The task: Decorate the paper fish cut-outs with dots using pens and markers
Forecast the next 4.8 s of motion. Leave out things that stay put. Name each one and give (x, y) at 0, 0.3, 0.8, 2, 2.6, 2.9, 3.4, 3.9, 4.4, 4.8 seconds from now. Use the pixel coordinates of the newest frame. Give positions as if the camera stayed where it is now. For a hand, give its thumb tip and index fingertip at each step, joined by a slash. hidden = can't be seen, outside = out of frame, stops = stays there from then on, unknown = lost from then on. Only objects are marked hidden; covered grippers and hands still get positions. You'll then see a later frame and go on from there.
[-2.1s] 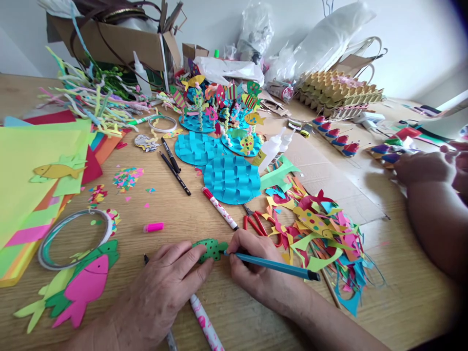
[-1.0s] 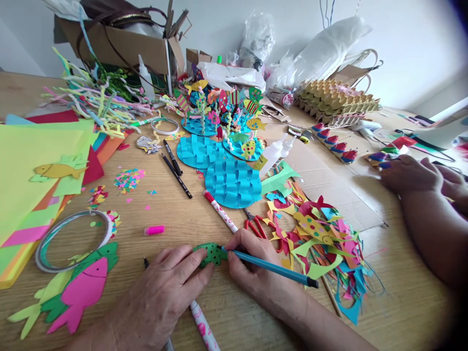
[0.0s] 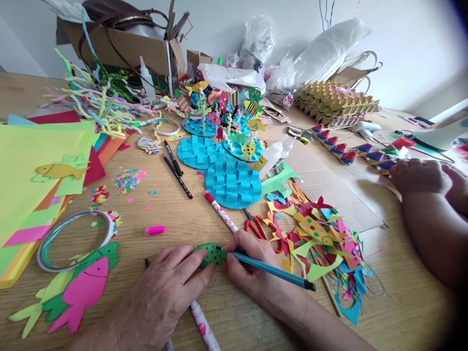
blue felt-tip pen: (270, 269) (271, 268) (270, 270) (269, 271) (268, 271) (268, 270) (268, 271) (290, 273) (273, 272) (235, 267)
left hand: (194, 270)/(217, 266) (195, 271)/(217, 266) (193, 271)/(216, 265) (197, 271)/(218, 265) (192, 271)/(217, 265) (194, 269)/(217, 265) (191, 268)/(217, 266) (182, 268)/(213, 267) (178, 259)/(190, 249) (194, 256)/(192, 245)
right hand: (233, 255)/(229, 259) (233, 254)/(229, 257) (232, 255)/(229, 259) (233, 255)/(228, 257) (232, 256)/(228, 260) (233, 257)/(228, 261) (232, 254)/(226, 258) (243, 244)/(238, 248) (238, 238)/(228, 238) (227, 260)/(217, 239)

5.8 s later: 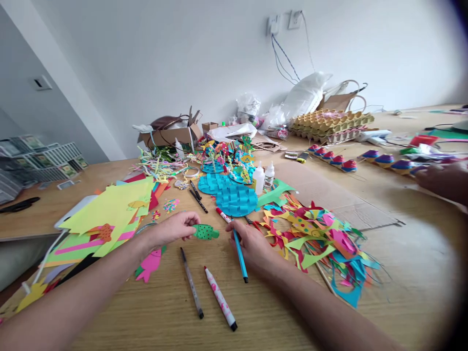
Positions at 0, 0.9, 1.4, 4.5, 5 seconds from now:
green dotted paper fish: (205, 232) (98, 225) (102, 232) hidden hidden
blue felt-tip pen: (240, 253) (242, 254) (243, 254) hidden (222, 238)
left hand: (204, 232)/(204, 228) (107, 217)/(108, 215) (113, 224)/(113, 219) (202, 200)/(200, 206) (202, 214)/(201, 219)

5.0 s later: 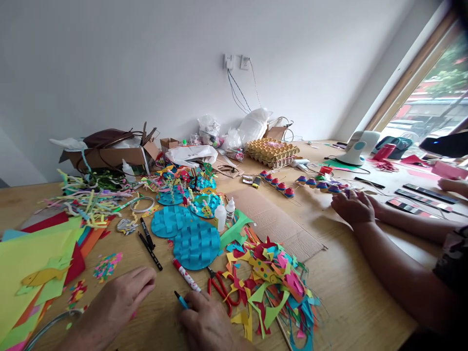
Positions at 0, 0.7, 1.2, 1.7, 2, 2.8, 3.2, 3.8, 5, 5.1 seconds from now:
blue felt-tip pen: (181, 301) (198, 327) stops
blue wavy paper disc: (197, 245) (197, 245) (197, 245) (197, 244) (195, 240) (192, 238) (189, 229) (193, 224) (191, 229) (191, 230)
left hand: (153, 283)/(150, 292) (157, 268)/(163, 256) (166, 261)/(165, 244) (171, 257)/(170, 242) (160, 252)/(162, 238) (155, 266)/(158, 250) (164, 260)/(167, 243) (167, 248)/(171, 230) (167, 231)/(172, 230) (168, 234)/(173, 232)
right hand: (181, 325)/(184, 327) (213, 294)/(201, 287) (223, 260)/(222, 251) (215, 258)/(215, 248) (215, 254)/(214, 244) (212, 252)/(212, 239) (209, 243)/(209, 230) (211, 254)/(204, 247) (218, 255)/(216, 259) (225, 261)/(223, 268)

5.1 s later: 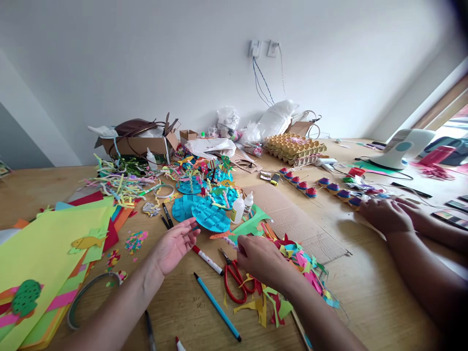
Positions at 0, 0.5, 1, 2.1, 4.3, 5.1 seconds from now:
blue wavy paper disc: (211, 217) (214, 228) stops
orange dotted paper fish on a twisted stem: (220, 236) (226, 232) (205, 239) (194, 244) hidden (106, 216)
left hand: (190, 219)/(193, 218) (205, 253)/(206, 242) (203, 239)/(202, 238) (197, 250)/(196, 248) unknown
right hand: (243, 250)/(241, 257) (256, 256)/(265, 269) (234, 262)/(237, 272) (215, 272)/(217, 280) (219, 266)/(219, 277) (221, 267)/(218, 275)

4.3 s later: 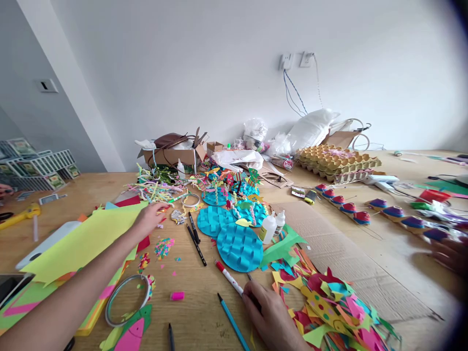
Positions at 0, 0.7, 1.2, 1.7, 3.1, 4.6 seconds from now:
plain pale yellow paper fish: (243, 222) (247, 223) hidden hidden hidden (231, 272)
right hand: (244, 292)/(244, 305) (246, 294)/(243, 302) (246, 295)/(241, 304) (246, 299)/(240, 305) (244, 293)/(244, 303) (234, 275)/(237, 285)

